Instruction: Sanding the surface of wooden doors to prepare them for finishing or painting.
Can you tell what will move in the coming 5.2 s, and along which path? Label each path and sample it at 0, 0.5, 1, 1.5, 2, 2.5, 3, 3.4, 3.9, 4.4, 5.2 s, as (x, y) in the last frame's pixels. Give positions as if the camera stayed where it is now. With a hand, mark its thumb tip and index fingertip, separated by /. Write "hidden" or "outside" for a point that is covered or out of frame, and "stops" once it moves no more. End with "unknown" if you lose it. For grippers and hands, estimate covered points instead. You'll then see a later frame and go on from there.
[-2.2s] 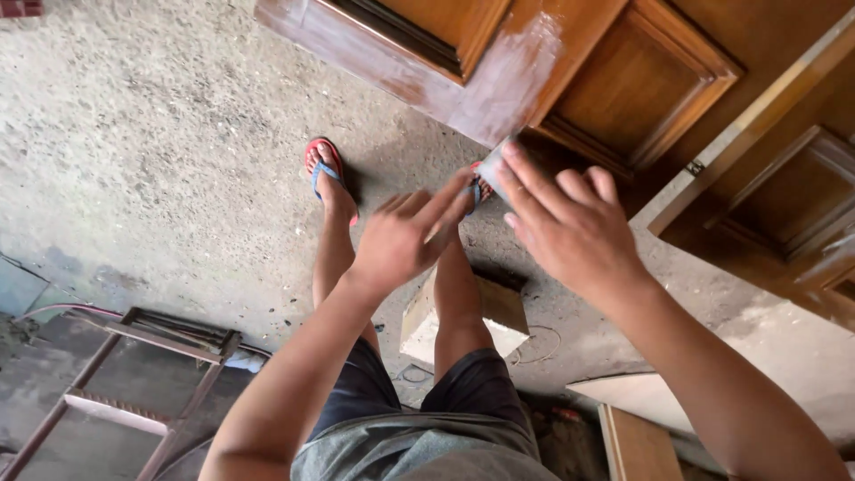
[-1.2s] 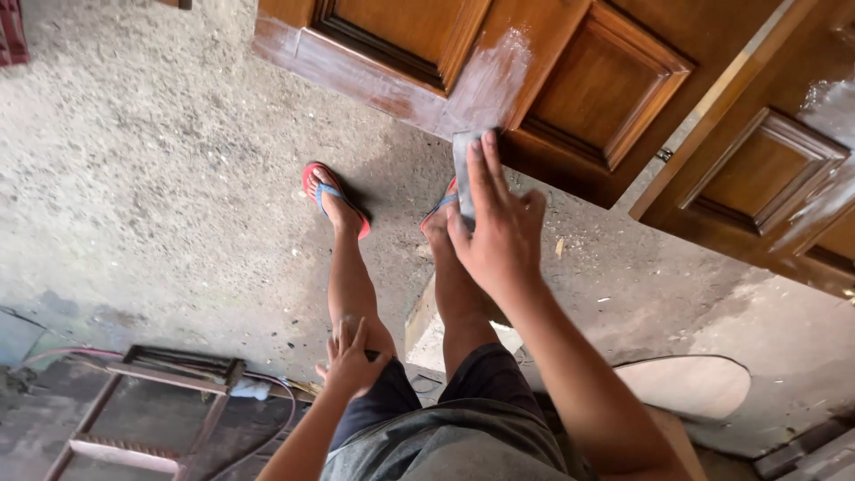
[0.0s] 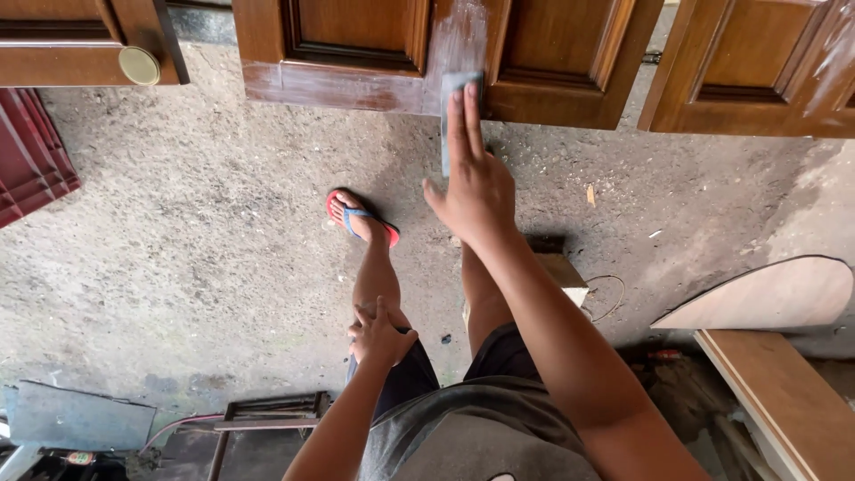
small folded gray sandpaper: (456, 114) (452, 97) (506, 231) (570, 169) (502, 130) (491, 118) (496, 110) (507, 109) (534, 114) (509, 116) (471, 109)
left hand: (413, 334)/(378, 296) (404, 335)/(371, 298) (436, 195)/(430, 133) (442, 154)/(404, 94) (403, 168)/(376, 105) (421, 207)/(378, 150) (433, 334)/(409, 303) (428, 325)/(407, 307) (427, 321)/(406, 306) (430, 322)/(409, 307) (437, 322)/(416, 307)
right hand: (423, 169)/(459, 82) (430, 171)/(452, 80) (511, 240)/(518, 222) (555, 186)/(569, 176) (503, 163)/(485, 131) (504, 140)/(472, 121) (492, 148)/(463, 133) (506, 144)/(472, 127) (520, 152)/(484, 131) (499, 154)/(469, 139) (460, 150)/(432, 130)

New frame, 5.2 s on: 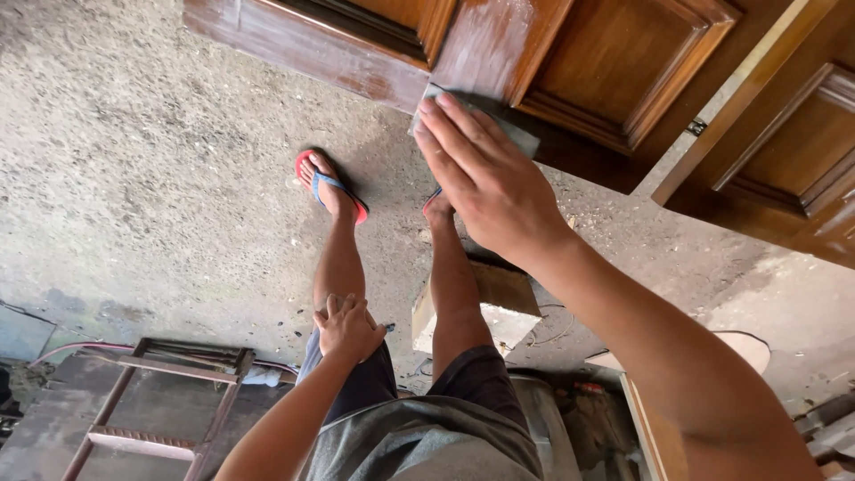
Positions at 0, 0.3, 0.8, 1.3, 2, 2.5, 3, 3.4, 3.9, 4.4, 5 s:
small folded gray sandpaper: (474, 123) (471, 117) (475, 119) (452, 134) (443, 134) (443, 145) (451, 116) stops
left hand: (380, 323)/(363, 301) (377, 323)/(361, 302) (361, 318)/(350, 305) (333, 308)/(326, 301) (323, 308)/(316, 293) (321, 307)/(313, 293) (337, 311)/(328, 303) (352, 310)/(338, 302) (355, 314)/(340, 301) (361, 316)/(342, 302) (363, 315)/(345, 302)
right hand: (449, 167)/(423, 135) (444, 157)/(418, 120) (450, 159)/(450, 101) (433, 164)/(435, 105) (428, 150)/(430, 103) (435, 165)/(432, 118) (458, 144)/(430, 116) (449, 136)/(424, 111) (444, 144)/(424, 115) (451, 147)/(430, 118) (446, 150)/(422, 115)

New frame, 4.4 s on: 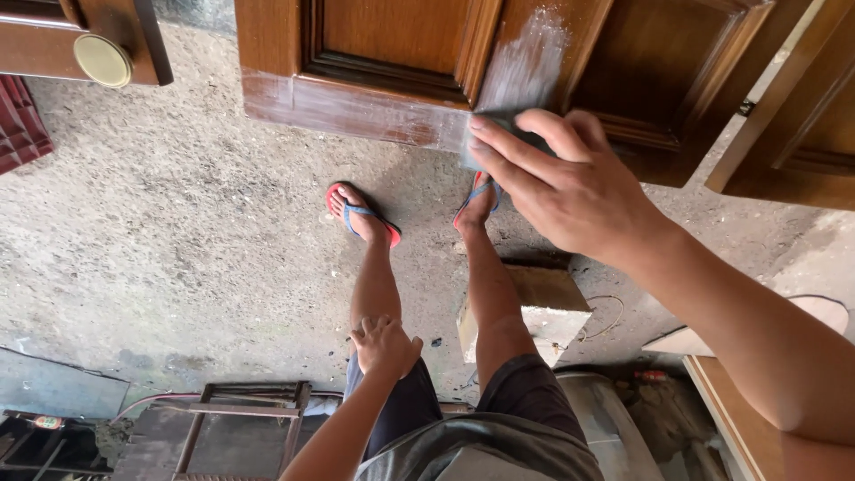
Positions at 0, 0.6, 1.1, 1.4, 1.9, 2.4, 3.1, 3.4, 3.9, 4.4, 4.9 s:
small folded gray sandpaper: (502, 140) (496, 141) (497, 147) (535, 160) (496, 146) (601, 211) (615, 210) (533, 165) (493, 140) (510, 96) (468, 268)
left hand: (416, 342)/(394, 330) (418, 340)/(397, 329) (420, 343)/(399, 329) (419, 342)/(398, 331) (419, 342)/(398, 326) (459, 192)/(411, 142) (470, 190)/(491, 134) (458, 195)/(458, 126) (350, 264)/(317, 207) (354, 248)/(292, 176) (360, 197)/(323, 101)
right hand: (498, 175)/(474, 152) (491, 177)/(464, 148) (494, 175)/(465, 154) (532, 190)/(504, 165) (498, 184)/(475, 151) (617, 243)/(597, 206) (604, 234)/(615, 244) (531, 212)/(532, 142) (454, 191)/(506, 102) (468, 176)/(510, 71) (480, 292)/(466, 243)

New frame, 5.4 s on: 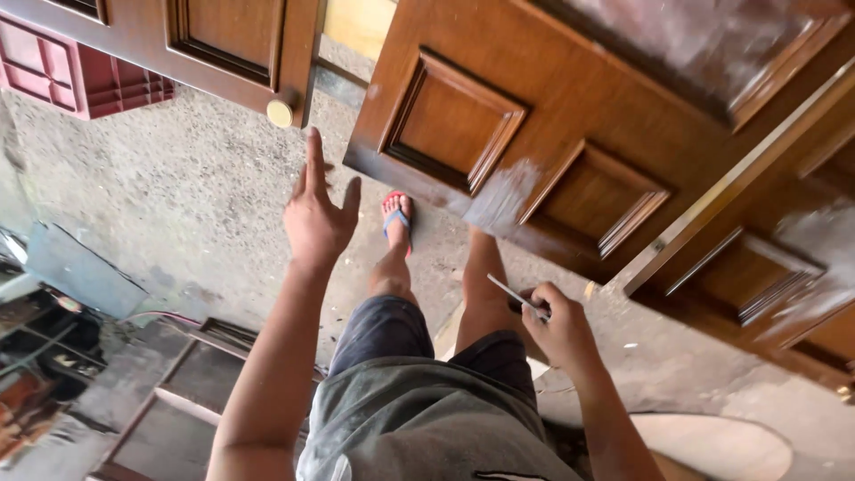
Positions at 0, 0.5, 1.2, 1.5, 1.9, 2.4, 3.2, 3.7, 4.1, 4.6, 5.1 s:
small folded gray sandpaper: (517, 298) (542, 302) (561, 277) (536, 271) (419, 247) (342, 213) (296, 202) (342, 229) (233, 186) (132, 143) (22, 34)
left hand: (359, 183)/(320, 130) (431, 9)/(368, 26) (332, 170)/(275, 124) (305, 126)/(262, 78) (181, 79)/(127, 23) (164, 80)/(114, 22) (206, 169)/(258, 171) (317, 232)/(350, 211) (249, 209)/(238, 159) (144, 146)/(128, 109) (46, 63)/outside
right hand: (522, 309)/(531, 302) (546, 307)/(557, 308) (570, 291)/(583, 290) (545, 282)/(557, 283) (432, 257)/(439, 253) (350, 220)/(354, 213) (301, 198)/(312, 194) (367, 232)/(369, 217) (397, 261)/(402, 249) (249, 21)/outside outside

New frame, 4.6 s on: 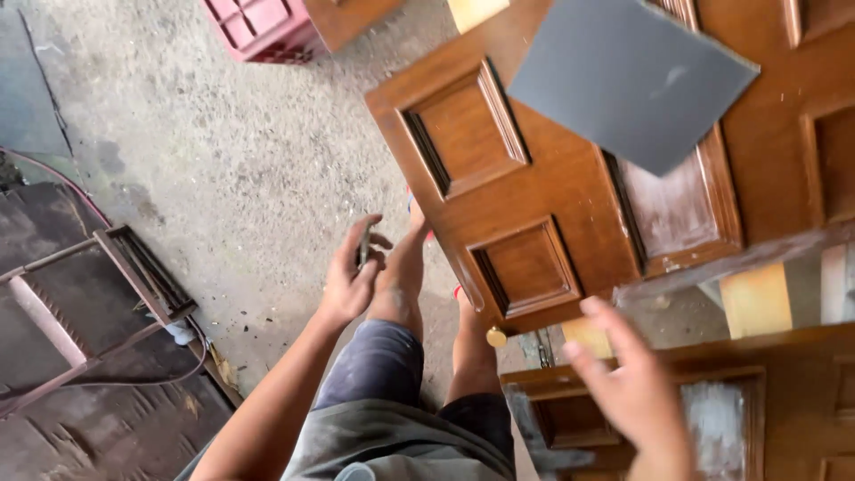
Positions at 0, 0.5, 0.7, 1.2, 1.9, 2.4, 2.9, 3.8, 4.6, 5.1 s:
small folded gray sandpaper: (365, 247) (348, 102) (350, 93) (331, 98) (343, 37) (331, 16) (343, 68) (342, 49) (369, 53) (359, 48)
left hand: (374, 258)/(382, 220) (338, 122)/(342, 42) (335, 118)/(347, 37) (334, 127)/(305, 60) (442, 67)/(340, 15) (408, 47)/outside (343, 110)/(349, 50) (345, 86)/(360, 41) (334, 70)/(382, 42) (313, 60)/(378, 44)
right hand: (572, 351)/(585, 307) (632, 91)/(690, 19) (636, 77)/(690, 13) (659, 69)/(696, 14) (648, 50)/(688, 13) (660, 61)/outside (523, 119)/(571, 55) (502, 84)/(556, 30) (504, 90)/(559, 38) (502, 91)/(559, 41)

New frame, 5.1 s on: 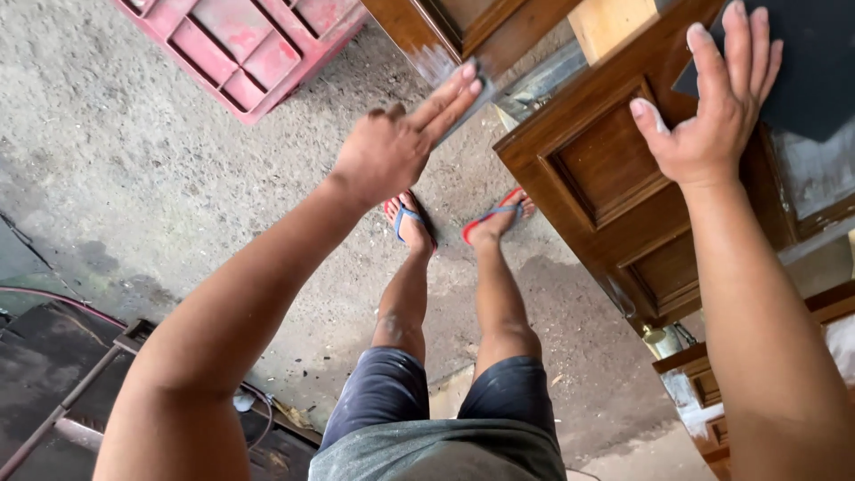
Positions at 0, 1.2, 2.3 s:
small folded gray sandpaper: (457, 99) (455, 121) (468, 97)
left hand: (401, 125)/(480, 89) (443, 164)/(474, 118) (454, 141)/(484, 91)

